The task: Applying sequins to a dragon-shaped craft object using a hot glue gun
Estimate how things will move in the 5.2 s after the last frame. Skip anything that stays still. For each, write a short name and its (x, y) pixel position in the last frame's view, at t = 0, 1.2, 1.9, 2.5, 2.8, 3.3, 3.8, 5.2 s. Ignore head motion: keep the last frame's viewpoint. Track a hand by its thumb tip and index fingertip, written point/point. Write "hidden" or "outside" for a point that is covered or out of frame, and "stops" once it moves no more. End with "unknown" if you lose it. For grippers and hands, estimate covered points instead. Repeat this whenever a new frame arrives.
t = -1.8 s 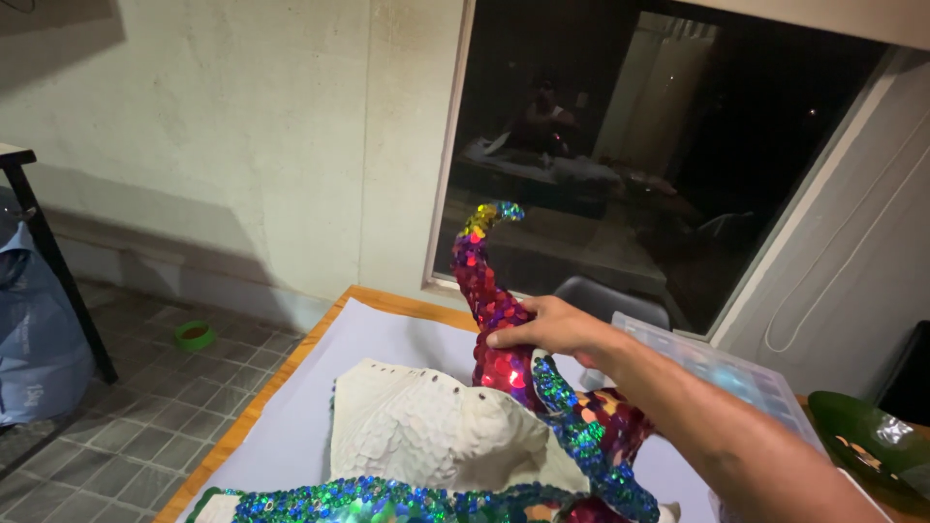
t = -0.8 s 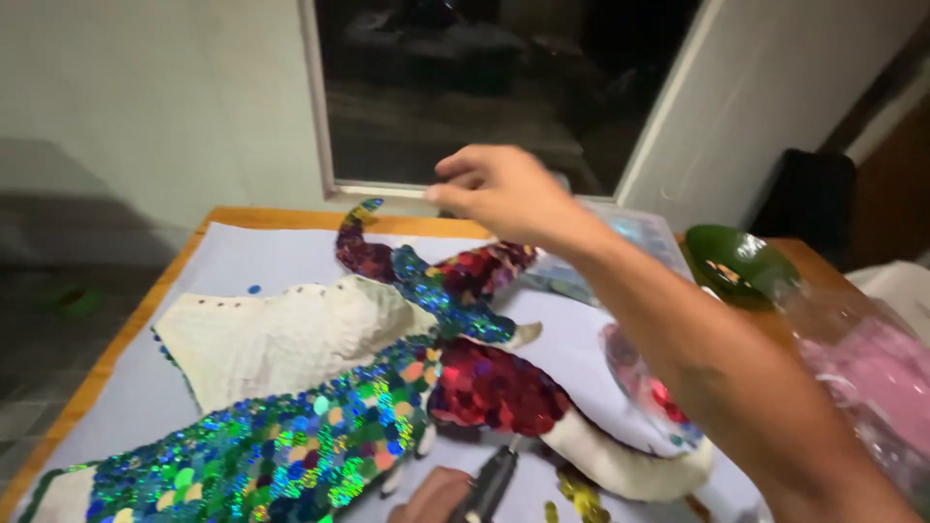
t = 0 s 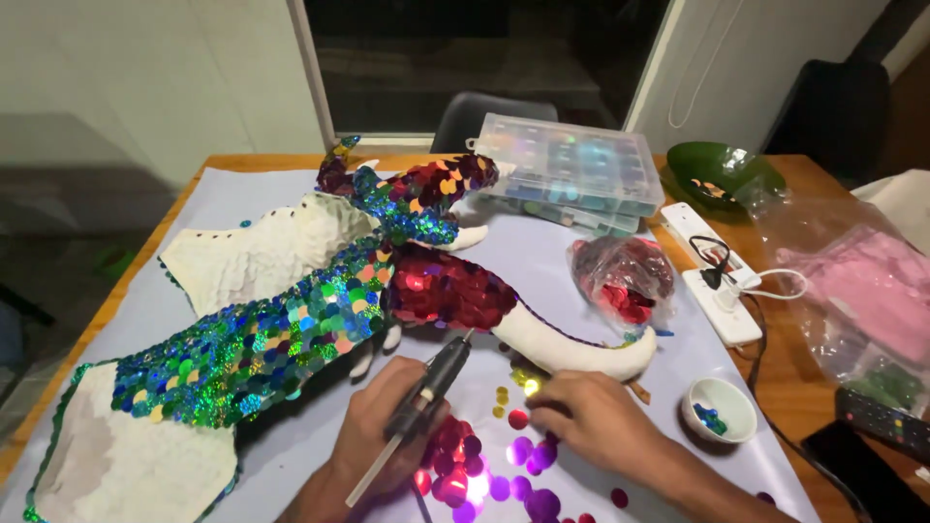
black hot glue gun: (429, 389) (437, 417) (439, 409) (447, 413) (450, 415) (453, 416) (426, 398) (422, 398)
round red sequin: (519, 418) (492, 370) (497, 381) (497, 371) (495, 371) (497, 369) (491, 350) hidden
left hand: (445, 406)/(434, 388) (452, 433)/(443, 422) (452, 429)/(443, 420) (459, 437)/(452, 422) (459, 436)/(446, 433) (460, 438)/(441, 438) (440, 418)/(423, 415) (430, 421)/(414, 415)
right hand: (533, 414)/(531, 410) (503, 370)/(497, 377) (502, 387)/(501, 382) (509, 371)/(502, 374) (506, 375)/(499, 375) (511, 374)/(503, 372) (495, 364)/(499, 361) (492, 343)/(518, 259)

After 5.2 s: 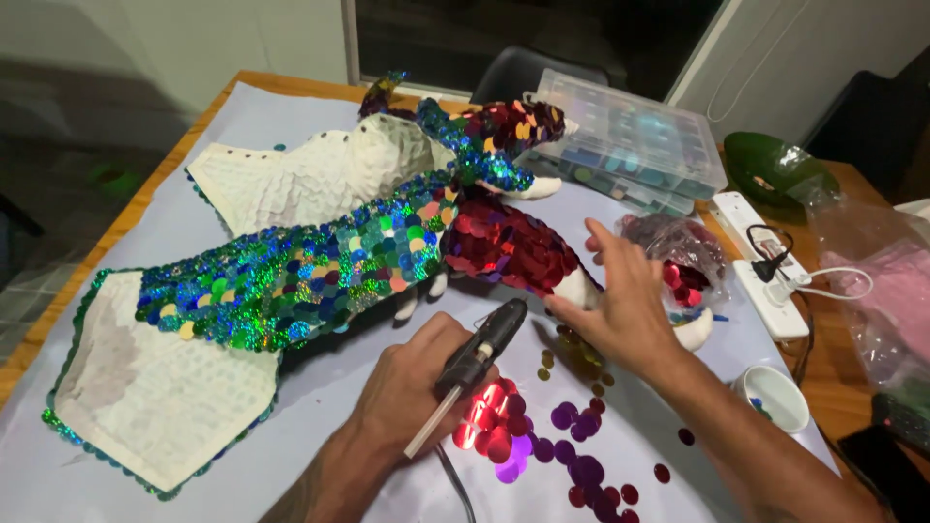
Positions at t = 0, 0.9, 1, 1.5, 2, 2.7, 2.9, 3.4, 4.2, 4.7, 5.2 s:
black hot glue gun: (481, 349) (478, 346) (478, 347) (479, 347) (480, 347) (487, 356) (492, 355) (474, 337) (493, 349) (512, 365) (510, 368)
round red sequin: hidden hidden hidden hidden hidden (544, 372) (529, 383) (521, 372) (565, 330) (562, 334) (556, 336)
left hand: (488, 373)/(471, 365) (489, 370)/(478, 355) (491, 375)/(480, 352) (493, 369)/(489, 354) (494, 370)/(492, 355) (501, 379)/(490, 368) (529, 380)/(516, 380) (515, 370)/(504, 366) (521, 366)/(509, 370) (528, 386)/(517, 384) (527, 388)/(507, 388)
right hand: (546, 304)/(585, 221) (594, 290)/(613, 231) (573, 337)/(573, 343) (516, 420)/(510, 390) (514, 435)/(511, 413) (545, 379)/(540, 348) (538, 386)/(523, 373) (533, 378)/(525, 374) (577, 336)/(570, 315) (573, 335)/(566, 339) (571, 338)/(560, 345)

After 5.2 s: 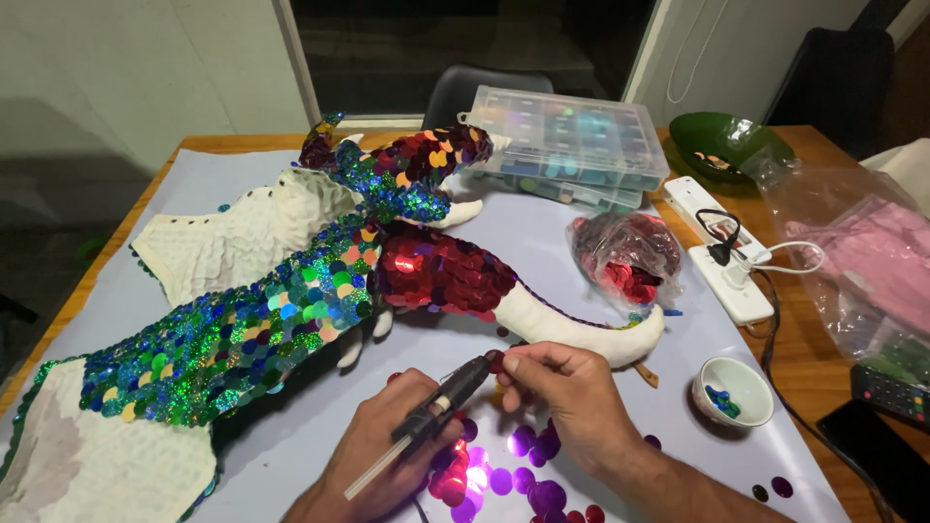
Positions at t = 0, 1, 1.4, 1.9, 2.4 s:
black hot glue gun: (443, 402) (427, 393) (430, 396) (429, 393) (420, 391)
round red sequin: (494, 360) (487, 317) (484, 309) hidden hidden
left hand: (457, 422)/(447, 422) (441, 413)/(431, 417) (443, 415)/(432, 416) (441, 412)/(427, 413) (435, 411)/(416, 415)
right hand: (508, 359)/(499, 369) (493, 332)/(494, 330) (481, 318)/(496, 338) (489, 313)/(507, 307) (482, 331)/(504, 252)

